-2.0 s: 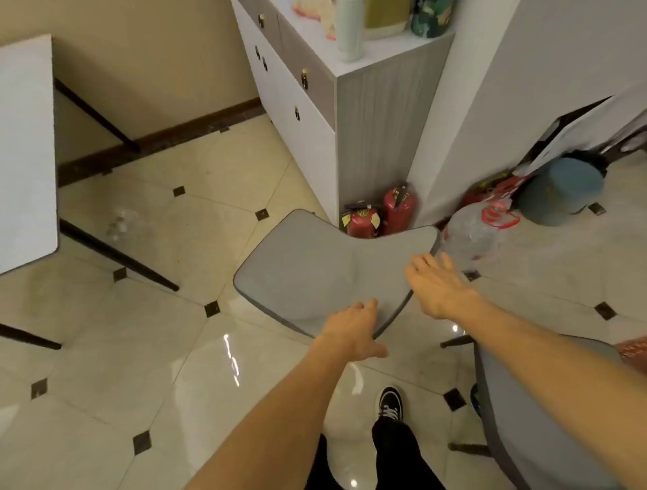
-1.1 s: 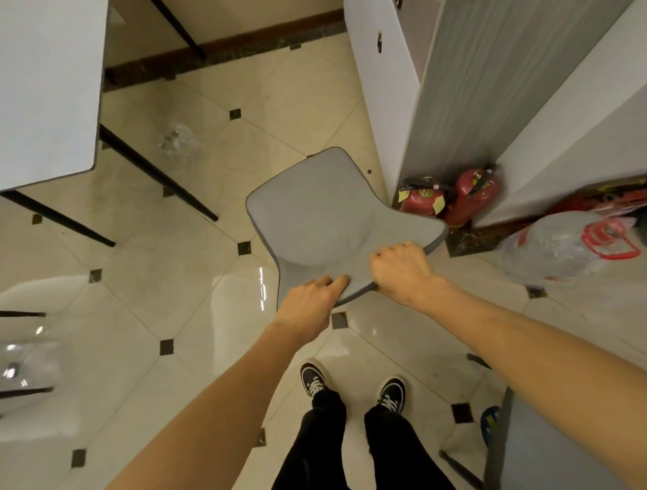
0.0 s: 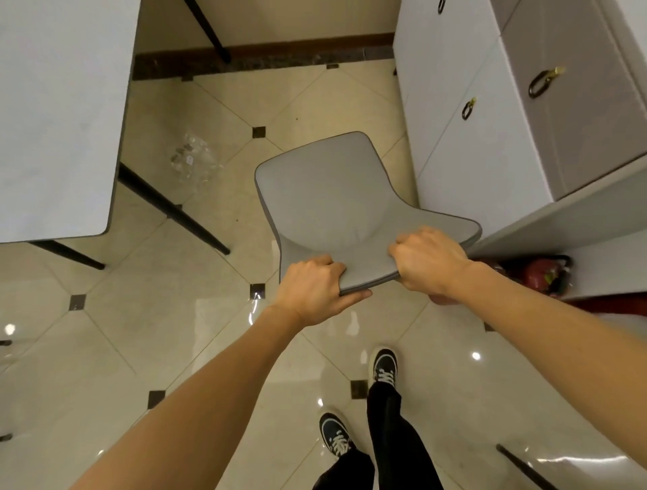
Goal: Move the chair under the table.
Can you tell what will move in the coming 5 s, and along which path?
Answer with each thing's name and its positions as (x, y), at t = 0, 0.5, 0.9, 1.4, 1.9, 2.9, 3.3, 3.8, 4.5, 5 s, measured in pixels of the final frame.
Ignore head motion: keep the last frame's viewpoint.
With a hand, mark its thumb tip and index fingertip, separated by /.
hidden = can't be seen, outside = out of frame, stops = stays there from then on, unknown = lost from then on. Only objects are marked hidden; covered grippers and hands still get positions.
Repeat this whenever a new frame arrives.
gray armless chair: (344, 214) (332, 161) (324, 130) (315, 90) (308, 63) (297, 34) (289, 26) (283, 12) (251, 11) (221, 10)
left hand: (370, 291)/(339, 282) (352, 181)/(325, 188) (338, 121)/(312, 133) (321, 49)/(295, 68) outside/(297, 23) outside outside outside outside outside
right hand: (392, 266)/(399, 259) (371, 165)/(376, 161) (366, 108)/(365, 108) (342, 49)/(344, 47) outside/(338, 3) outside outside outside outside outside

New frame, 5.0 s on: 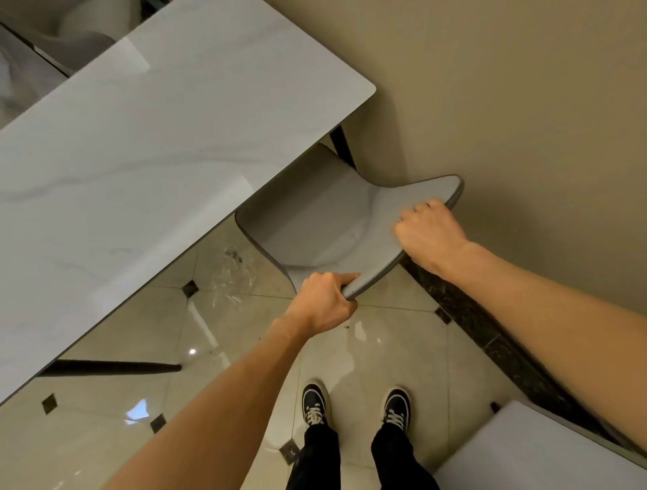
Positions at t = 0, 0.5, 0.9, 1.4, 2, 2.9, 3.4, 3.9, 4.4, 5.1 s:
gray armless chair: (339, 224) (338, 209) (345, 216) (341, 226) (310, 237) stops
left hand: (350, 302)/(364, 287) (332, 281)/(346, 266) (335, 289)/(332, 262) (314, 315)/(306, 299) outside outside outside outside outside outside
right hand: (416, 233)/(409, 235) (400, 219)/(393, 214) (390, 238)/(385, 227) (356, 320)/(349, 267) outside outside outside outside outside outside

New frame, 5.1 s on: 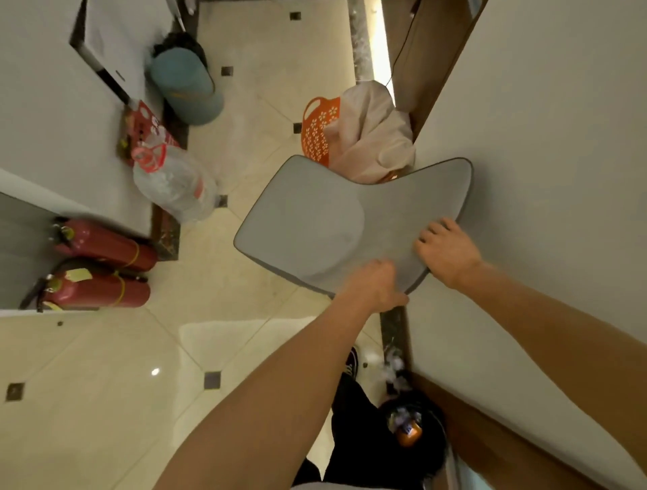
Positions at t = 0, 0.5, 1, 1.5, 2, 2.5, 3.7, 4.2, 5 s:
gray armless chair: (344, 227) (292, 243) (250, 306) (185, 355) (115, 424) (71, 435) outside outside outside
left hand: (406, 297)/(389, 273) (277, 332)/(285, 326) (155, 428)/(161, 428) outside outside outside outside outside outside
right hand: (431, 257)/(423, 244) (287, 329)/(300, 319) (248, 422)/(249, 402) outside/(170, 487) outside outside outside outside outside

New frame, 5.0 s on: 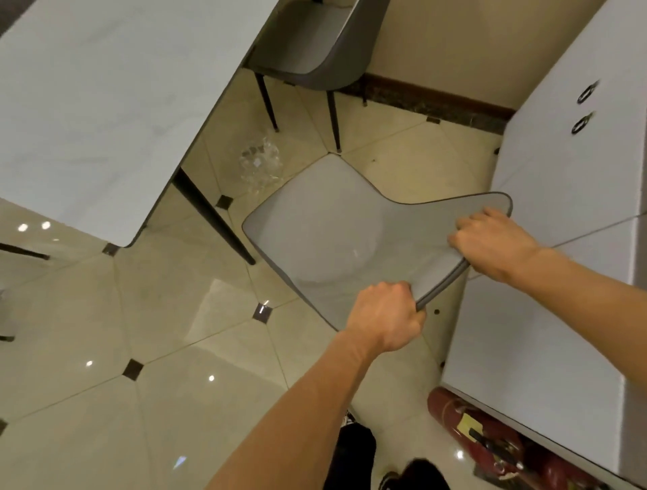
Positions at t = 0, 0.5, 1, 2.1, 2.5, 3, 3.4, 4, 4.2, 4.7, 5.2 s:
gray armless chair: (354, 242) (340, 205) (312, 173) (313, 172) (312, 164) (348, 143) (348, 143) (348, 143) (348, 143) hidden hidden
left hand: (420, 304)/(405, 302) (409, 212)/(394, 214) (377, 131)/(364, 142) (378, 107)/(367, 118) (367, 129)/(353, 144) (179, 149)/(178, 179) (31, 161)/(28, 186) outside outside outside outside
right hand: (472, 243)/(460, 245) (442, 161)/(436, 163) (398, 89)/(393, 83) (394, 68)/(388, 64) (398, 89)/(385, 56) (236, 131)/(234, 129) (99, 136)/(106, 134) outside outside outside outside

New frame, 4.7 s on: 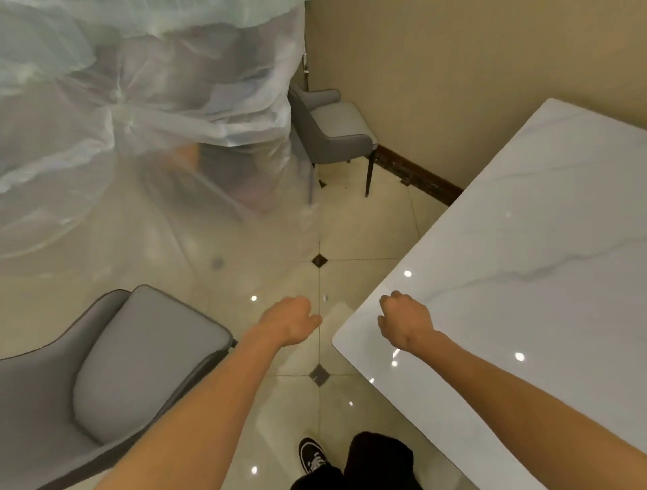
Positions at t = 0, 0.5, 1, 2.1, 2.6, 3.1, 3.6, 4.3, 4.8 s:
gray padded chair with armrests: (332, 129) (332, 129) (332, 129) (332, 129) (322, 121) (319, 123) (325, 132) (352, 164) (377, 172)
left hand: (320, 314)/(306, 320) (299, 227)/(287, 233) (310, 166)/(305, 170) (313, 85)/(307, 85) (284, 83)/(281, 76) (263, 82)/(268, 66) (272, 73)/(272, 61) (302, 110)/(323, 101) (330, 106)/(341, 105)
right hand: (385, 312)/(389, 314) (342, 245)/(345, 247) (340, 189)/(341, 193) (317, 96)/(319, 99) (298, 83)/(303, 84) (280, 80)/(282, 77) (310, 91)/(310, 92) (347, 129)/(345, 129) (361, 141)/(358, 142)

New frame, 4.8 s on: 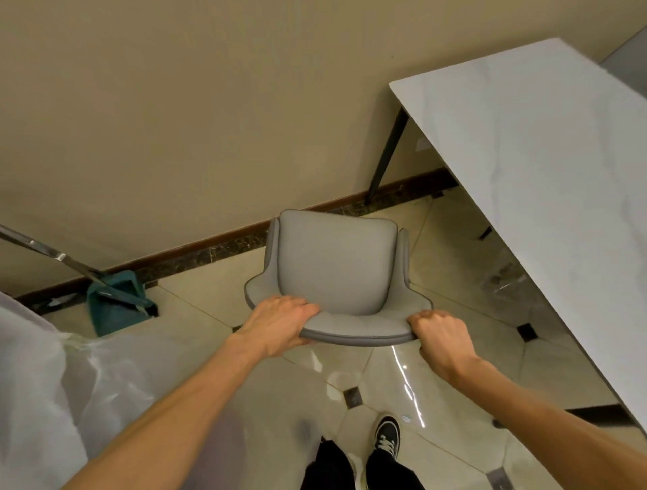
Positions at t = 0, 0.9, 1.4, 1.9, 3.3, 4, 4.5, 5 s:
gray padded chair with armrests: (337, 281) (323, 285) (340, 282) (332, 278) (338, 247) (337, 248) (362, 223) (402, 206)
left hand: (318, 334)/(321, 311) (257, 326)/(272, 298) (258, 288)/(283, 268) (226, 276)/(256, 251) (238, 190)/(261, 184) (240, 188)/(261, 187) (276, 153)/(294, 150) (340, 145)/(353, 140)
right hand: (427, 332)/(414, 331) (316, 342)/(323, 329) (323, 329)/(327, 312) (298, 313)/(304, 288) (239, 222)/(256, 220) (244, 217)/(258, 215) (275, 165)/(286, 176) (348, 154)/(361, 166)

